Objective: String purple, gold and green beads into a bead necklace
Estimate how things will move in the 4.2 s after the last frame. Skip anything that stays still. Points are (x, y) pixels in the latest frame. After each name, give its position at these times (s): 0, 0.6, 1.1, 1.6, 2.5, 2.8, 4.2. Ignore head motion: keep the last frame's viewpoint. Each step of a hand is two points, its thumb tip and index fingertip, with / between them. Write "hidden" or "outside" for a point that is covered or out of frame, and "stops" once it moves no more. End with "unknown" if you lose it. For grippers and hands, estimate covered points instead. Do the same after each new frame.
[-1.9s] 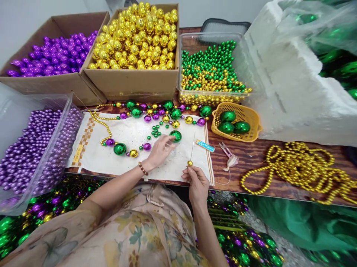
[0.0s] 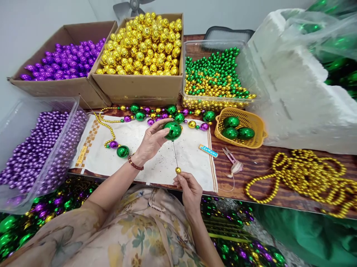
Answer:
long beading needle with thread: (176, 155) (179, 157) (179, 155) (183, 151) (189, 146) (188, 145) (174, 149)
small gold bead: (178, 171) (179, 166) (179, 162) (185, 161) (187, 167) (187, 167) (183, 173)
large green bead: (172, 131) (179, 140) (179, 141) (187, 150) (188, 156) (187, 157) (178, 160)
left hand: (171, 129)/(173, 121) (178, 146)/(179, 129) (177, 144)/(178, 129) (189, 154)/(188, 141) (151, 138)/(153, 138) (153, 134)/(154, 133) (169, 134)/(172, 132)
right hand: (179, 175)/(177, 176) (179, 171)/(177, 172) (180, 166)/(177, 167) (182, 166)/(182, 166) (186, 171)/(184, 171) (186, 171)/(185, 172) (184, 178)/(183, 180)

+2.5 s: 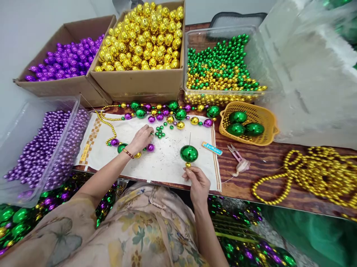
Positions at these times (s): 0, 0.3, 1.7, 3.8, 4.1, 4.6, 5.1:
long beading needle with thread: (190, 142) (189, 141) (174, 146) hidden hidden (196, 135) (199, 133)
small gold bead: (188, 165) (188, 165) (183, 170) hidden (198, 172) (191, 165) (192, 163)
large green bead: (189, 154) (188, 154) (178, 157) hidden (200, 158) (194, 152) (195, 150)
small light purple bead: hidden hidden (168, 132) hidden hidden (195, 140) (198, 139)
left hand: (151, 135)/(154, 135) (153, 131)/(154, 130) (168, 130)/(171, 129) unknown
right hand: (186, 169)/(185, 169) (187, 169)/(186, 169) (185, 175)/(183, 178) (226, 178)/(224, 188) (194, 176)/(196, 179) (188, 170)/(189, 171) (190, 168)/(190, 168)

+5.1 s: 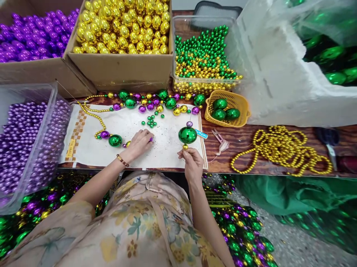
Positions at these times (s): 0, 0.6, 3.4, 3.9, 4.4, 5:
long beading needle with thread: (190, 119) hidden hidden (201, 138) (194, 138) (193, 138)
small gold bead: (185, 147) (171, 148) hidden hidden hidden hidden
large green bead: (187, 135) (170, 136) hidden (159, 141) stops
small light purple bead: (190, 124) hidden hidden (165, 145) stops
partly strung purple, gold and green necklace: (115, 140) (115, 140) (119, 145) stops
left hand: (152, 142)/(154, 138) (171, 122)/(175, 122) (164, 146)/(164, 146) (191, 112)/(190, 111) (165, 103)/(166, 105) (160, 112)/(160, 110)
right hand: (184, 151)/(183, 152) (170, 150)/(170, 152) unknown

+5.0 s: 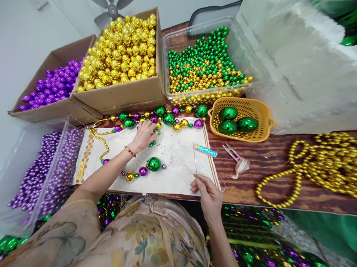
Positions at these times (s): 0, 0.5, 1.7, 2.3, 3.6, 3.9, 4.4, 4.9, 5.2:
long beading needle with thread: (195, 159) (195, 158) (172, 160) (172, 160) (173, 163) (172, 163) (175, 160) (176, 149) (175, 151)
medium gold bead: (158, 125) (161, 124) (164, 138) (161, 136) (165, 148) (164, 147) (174, 151) (179, 162) (178, 164)
small green bead: hidden hidden (134, 145) (134, 145) (134, 145) (134, 145) (134, 145) (141, 143) (143, 137)
left hand: (157, 131)/(158, 128) (163, 127)/(162, 122) (161, 140)/(163, 132) (156, 134)/(162, 129) (163, 150)/(164, 139) (162, 149)/(163, 139) (174, 154)/(176, 145) (141, 143)/(145, 141) (148, 140)/(148, 138)
right hand: (197, 178)/(193, 175) (196, 178)/(193, 175) (176, 185)/(171, 180) (175, 183)/(171, 179) (175, 181)/(170, 178) (174, 180)/(169, 177) (174, 170)/(173, 166) (179, 171)/(179, 171) (179, 173)/(178, 175)

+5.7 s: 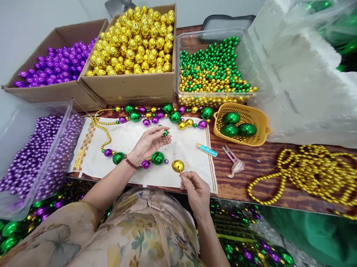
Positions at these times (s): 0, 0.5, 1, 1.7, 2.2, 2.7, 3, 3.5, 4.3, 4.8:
long beading needle with thread: (172, 152) (172, 152) (182, 141) (179, 144) (171, 146) (172, 146) (176, 147) (181, 142) (188, 133) (200, 133)
medium gold bead: (178, 166) (178, 166) (183, 157) (181, 161) (176, 164) (177, 163) (178, 161) (179, 156) (186, 159) (199, 158)
small green bead: (166, 133) (164, 133) (182, 149) (180, 153) (174, 156) (175, 156) (177, 153) (178, 149) (188, 152) (204, 148)
medium purple bead: (146, 122) (146, 122) (146, 122) (161, 128) (166, 127) (169, 128) (177, 137) (175, 137) (188, 143) (202, 142)
left hand: (166, 130)/(168, 129) (165, 130)/(167, 129) (152, 126)/(152, 122) (163, 133)/(163, 122) (164, 126)/(167, 119) (167, 127)/(170, 120) (176, 138)/(176, 127) (174, 138)/(175, 129) (178, 134)/(182, 129) (192, 85)/(195, 88)
right hand: (183, 175)/(181, 181) (182, 174)/(179, 180) (183, 164)/(181, 167) (183, 169)/(181, 172) (180, 171)/(177, 175) (180, 170)/(177, 174) (180, 167)/(177, 172) (181, 164)/(178, 167) (186, 165)/(184, 168) (200, 164)/(195, 167)

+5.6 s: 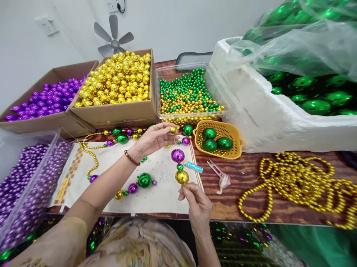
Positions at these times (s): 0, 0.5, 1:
long beading needle with thread: (176, 146) (170, 151) (175, 185)
medium gold bead: (182, 177) (177, 184) (174, 178)
medium purple bead: (178, 156) (172, 161) (172, 158)
small gold bead: (172, 130) (165, 142) (169, 151)
left hand: (172, 128)/(175, 128) (164, 140)/(166, 139) (170, 149)/(173, 147)
right hand: (184, 187)/(181, 190) (180, 195)/(178, 198) (175, 186)/(174, 191)

